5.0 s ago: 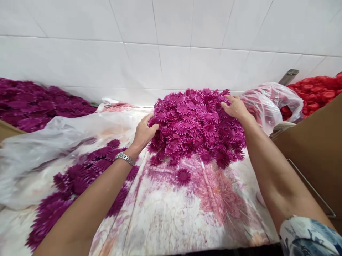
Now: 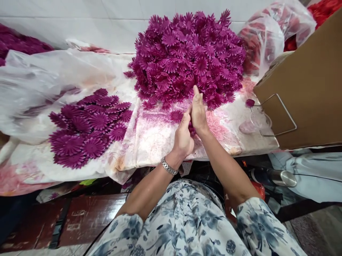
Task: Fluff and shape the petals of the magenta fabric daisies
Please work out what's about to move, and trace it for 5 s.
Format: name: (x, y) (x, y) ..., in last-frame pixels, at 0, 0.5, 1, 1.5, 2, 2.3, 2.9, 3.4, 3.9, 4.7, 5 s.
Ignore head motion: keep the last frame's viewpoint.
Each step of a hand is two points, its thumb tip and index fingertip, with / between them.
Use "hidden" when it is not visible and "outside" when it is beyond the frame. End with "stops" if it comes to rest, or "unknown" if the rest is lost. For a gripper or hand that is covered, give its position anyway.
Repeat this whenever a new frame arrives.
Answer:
stack of magenta fabric daisies: (191, 128) (179, 128) (178, 130) (185, 129) (187, 125) (180, 128) (177, 131) hidden hidden hidden (182, 141)
left hand: (183, 110)/(194, 105) (171, 112)/(183, 103) (172, 113)/(182, 120) (175, 111)/(191, 117) (177, 114)/(189, 116) (174, 115)/(186, 115) (179, 122)/(182, 124) (169, 114)/(176, 102) (171, 110)/(187, 101) unknown
right hand: (198, 94)/(192, 85) (185, 128)/(184, 120) (240, 121)/(251, 107) (248, 124)/(250, 124) (185, 147)/(178, 136) (193, 141)/(185, 137) (183, 136)/(180, 132) (174, 136)/(171, 109) (183, 121)/(181, 100) (185, 126)/(182, 99) (188, 122)/(183, 99)

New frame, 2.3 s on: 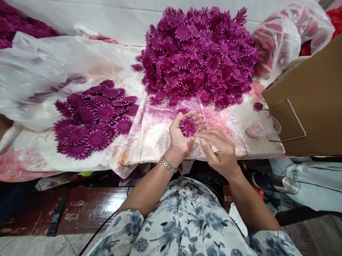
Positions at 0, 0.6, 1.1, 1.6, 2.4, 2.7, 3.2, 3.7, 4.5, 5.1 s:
stack of magenta fabric daisies: (188, 127) (185, 130) hidden hidden hidden (190, 139) (186, 131) (193, 129) (185, 137) (184, 139)
left hand: (183, 112)/(196, 113) (187, 120)/(191, 123) (179, 111)/(187, 100) (181, 107)/(198, 99) unknown
right hand: (202, 140)/(194, 135) (191, 135)/(188, 131) (185, 133)/(182, 106) (194, 119)/(193, 97) (198, 124)/(195, 96) (200, 121)/(196, 96) (216, 105)/(205, 94) (199, 129)/(200, 132) (189, 136)/(191, 137) (189, 139)/(193, 138)

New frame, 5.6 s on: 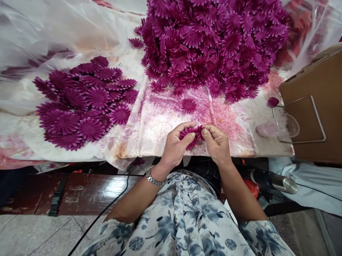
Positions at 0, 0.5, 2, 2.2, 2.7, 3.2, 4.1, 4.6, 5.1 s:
stack of magenta fabric daisies: (190, 137) (188, 140) (188, 142) (188, 141) (194, 140) (181, 104) (164, 127) (170, 137) (173, 136)
magenta fabric daisy: (189, 105) (189, 105) (189, 105) (189, 105) (189, 105) (189, 105) (186, 103) (189, 108) (187, 112)
left hand: (198, 134)/(196, 125) (197, 134)/(195, 131) (194, 136)/(194, 134) (196, 135)/(196, 131) (200, 136)/(199, 139) (187, 89)/(186, 83) (168, 128)/(165, 118) (177, 120)/(173, 132) (181, 119)/(178, 126)
right hand: (202, 130)/(198, 133) (203, 134)/(198, 128) (204, 134)/(205, 143) (204, 133)/(208, 146) (207, 127)/(204, 129) (220, 103)/(220, 91) (190, 106)/(192, 111) (196, 111)/(196, 111) (195, 114)/(196, 116)

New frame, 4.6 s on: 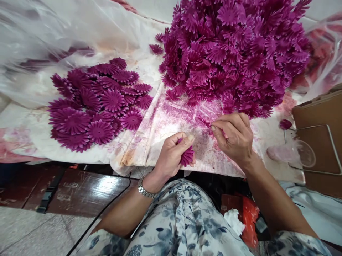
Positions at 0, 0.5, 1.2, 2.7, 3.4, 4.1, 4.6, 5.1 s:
stack of magenta fabric daisies: (185, 153) (187, 152) (188, 152) (200, 138) (182, 150) (189, 147) (198, 148) (200, 146)
magenta fabric daisy: (206, 124) (202, 127) (201, 135) (222, 130) (218, 130) (222, 117) hidden hidden
left hand: (195, 137)/(188, 148) (199, 136)/(193, 141) (194, 139)/(194, 146) (208, 131)/(209, 136) (179, 131)/(185, 135) (195, 147)/(191, 139) (201, 145)/(206, 137) (202, 144)/(202, 134)
right hand: (213, 127)/(213, 127) (210, 129)/(211, 131) (206, 145)/(208, 132) (236, 106)/(230, 106) (219, 128)/(219, 129) (226, 114)/(225, 114) (198, 145)/(203, 148) (231, 110)/(227, 110)

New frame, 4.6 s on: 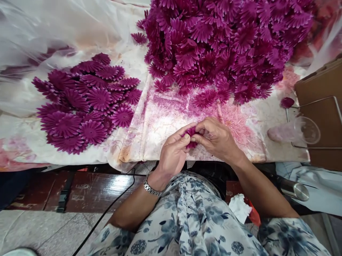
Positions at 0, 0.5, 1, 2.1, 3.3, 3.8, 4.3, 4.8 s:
stack of magenta fabric daisies: (191, 137) (192, 134) (190, 135) (184, 134) (189, 135) (189, 134) (191, 135) (187, 130)
left hand: (193, 134)/(199, 125) (193, 132)/(194, 122) (192, 132)/(195, 122) (186, 130)/(186, 121) (192, 134)/(194, 122) (188, 131)/(189, 121) (189, 132)/(190, 123) (186, 126)/(184, 114)
right hand: (192, 134)/(197, 137) (223, 92)/(218, 93) (190, 132)/(196, 136) (213, 96)/(210, 100) (190, 135)/(194, 137) (196, 130)/(196, 133) (196, 132)/(195, 134) (199, 126)/(199, 122)

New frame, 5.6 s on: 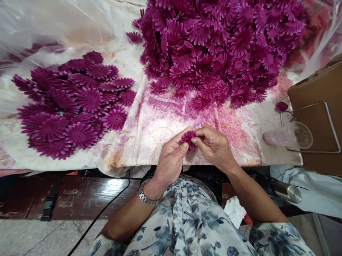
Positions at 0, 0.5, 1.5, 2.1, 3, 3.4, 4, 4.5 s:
left hand: (193, 142)/(193, 129) (189, 138)/(192, 128) (189, 137)/(193, 130) (184, 137)/(188, 128) (184, 133)/(185, 125) (189, 135)/(191, 132) (190, 133)/(192, 131) (191, 139)/(196, 132)
right hand: (191, 139)/(193, 143) (195, 135)/(196, 131) (189, 140)/(189, 141) (212, 123)/(214, 112) (203, 132)/(204, 140) (192, 140)/(193, 138) (192, 137)/(194, 137) (190, 142)/(192, 140)

